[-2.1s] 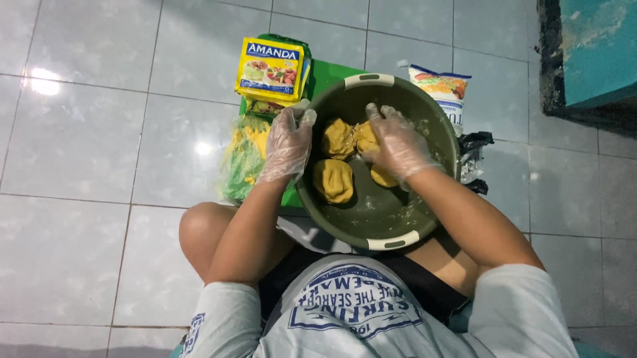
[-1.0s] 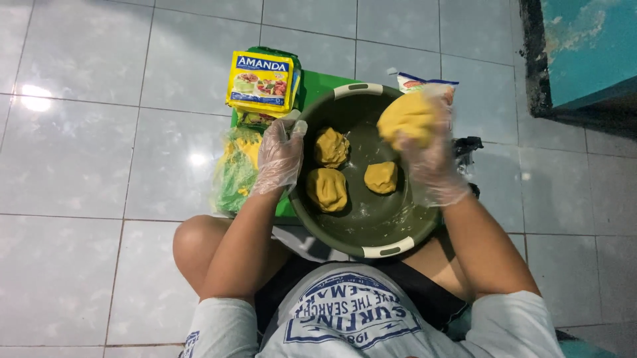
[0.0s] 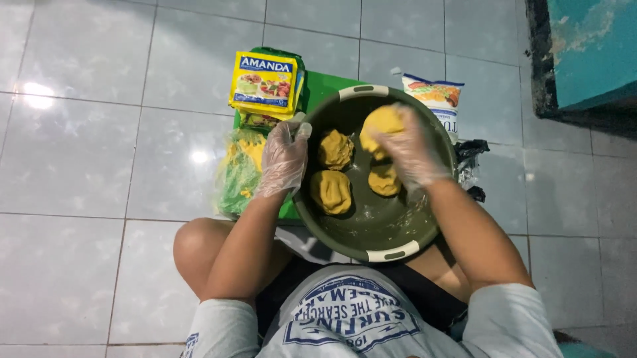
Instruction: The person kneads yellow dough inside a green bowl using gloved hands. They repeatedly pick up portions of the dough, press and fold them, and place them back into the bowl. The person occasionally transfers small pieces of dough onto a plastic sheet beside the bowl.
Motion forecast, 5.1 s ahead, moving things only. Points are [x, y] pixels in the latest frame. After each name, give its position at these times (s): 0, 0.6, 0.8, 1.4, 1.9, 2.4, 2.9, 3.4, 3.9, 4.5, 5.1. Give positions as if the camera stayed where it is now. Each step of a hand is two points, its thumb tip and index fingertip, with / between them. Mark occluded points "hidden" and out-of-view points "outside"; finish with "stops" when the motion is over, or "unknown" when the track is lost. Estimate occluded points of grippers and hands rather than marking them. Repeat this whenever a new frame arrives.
yellow dough ball: [383, 129] [372, 141] [365, 146] [436, 111] [369, 143] stops
left hand: [309, 121]/[301, 124] [309, 122]/[300, 123] [310, 122]/[302, 125] [306, 122]/[301, 122] [296, 124]/[285, 118] [240, 155]/[243, 130] [269, 162]/[270, 165] [262, 158]/[260, 161] [351, 138]/[345, 130] [337, 167]/[332, 138] [358, 172]/[352, 144]
right hand: [372, 136]/[395, 112] [375, 154]/[386, 131] [362, 156]/[359, 135] [425, 127]/[465, 91] [378, 181]/[390, 160] [405, 181]/[398, 161] [398, 189]/[396, 166] [396, 188]/[392, 170] [405, 181]/[398, 171] [408, 182]/[402, 179] [404, 183]/[399, 180]

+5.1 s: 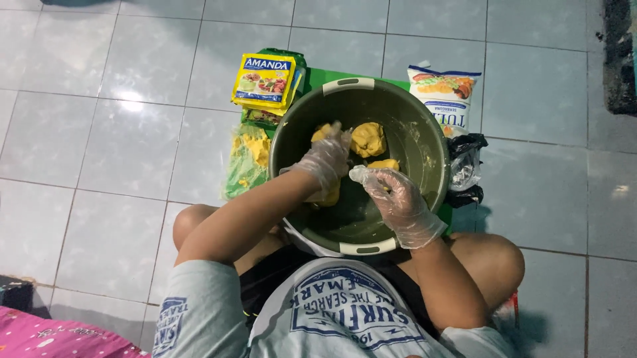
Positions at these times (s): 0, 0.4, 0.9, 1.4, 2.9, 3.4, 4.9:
yellow dough ball: [368, 140] [368, 140] [368, 140] [368, 140] [356, 144] [364, 140] [333, 147]
left hand: [352, 169]/[349, 141] [343, 177]/[333, 128] [353, 173]/[343, 132] [318, 178]/[308, 125] [268, 139]/[268, 129] [296, 145]/[296, 137] [274, 139]/[277, 120]
right hand: [366, 178]/[365, 175] [364, 180]/[367, 176] [363, 181]/[365, 178] [363, 181]/[367, 180] [334, 160]/[343, 136] [354, 157]/[355, 129] [336, 150]/[344, 128]

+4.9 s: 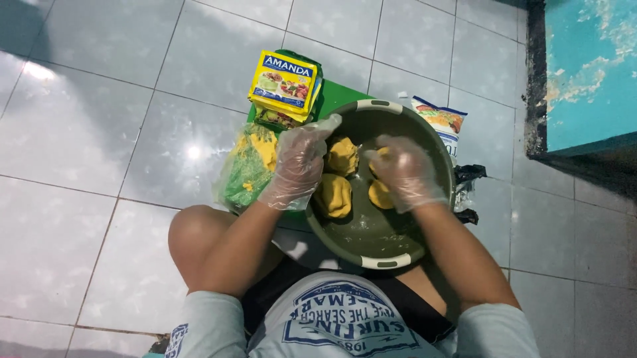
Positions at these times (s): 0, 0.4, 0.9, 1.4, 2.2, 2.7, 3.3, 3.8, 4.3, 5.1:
yellow dough ball: [341, 156] [342, 150] [446, 117] [348, 159] [386, 137] [355, 153] [348, 153] [430, 136] [353, 153] [353, 153]
left hand: [324, 143]/[332, 125] [324, 134]/[311, 127] [319, 135]/[307, 129] [319, 133]/[307, 126] [323, 133]/[311, 128] [322, 132]/[308, 121] [321, 137]/[307, 124] [322, 134]/[306, 124] [256, 131]/[259, 116] [268, 155]/[274, 154]
right hand: [367, 161]/[377, 141] [330, 158]/[349, 146] [435, 119]/[462, 101] [375, 168]/[383, 151] [362, 144]/[392, 117] [366, 168]/[372, 154] [346, 170]/[346, 140] [393, 144]/[448, 128] [369, 211]/[377, 192] [381, 206]/[385, 195]

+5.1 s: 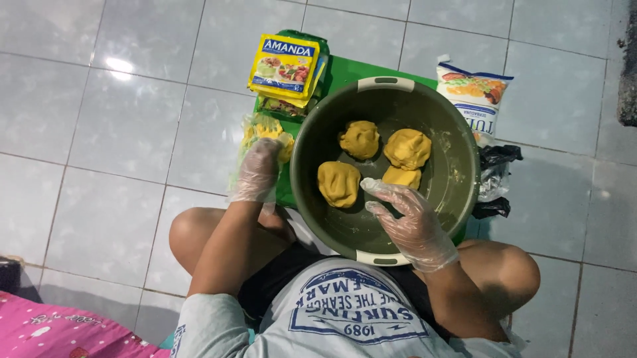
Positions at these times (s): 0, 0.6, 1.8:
left hand: [274, 146]/[280, 145] [348, 189]/[347, 182] [352, 208]/[348, 167]
right hand: [368, 203]/[372, 191] [385, 201]/[392, 198] [388, 199]/[394, 198]

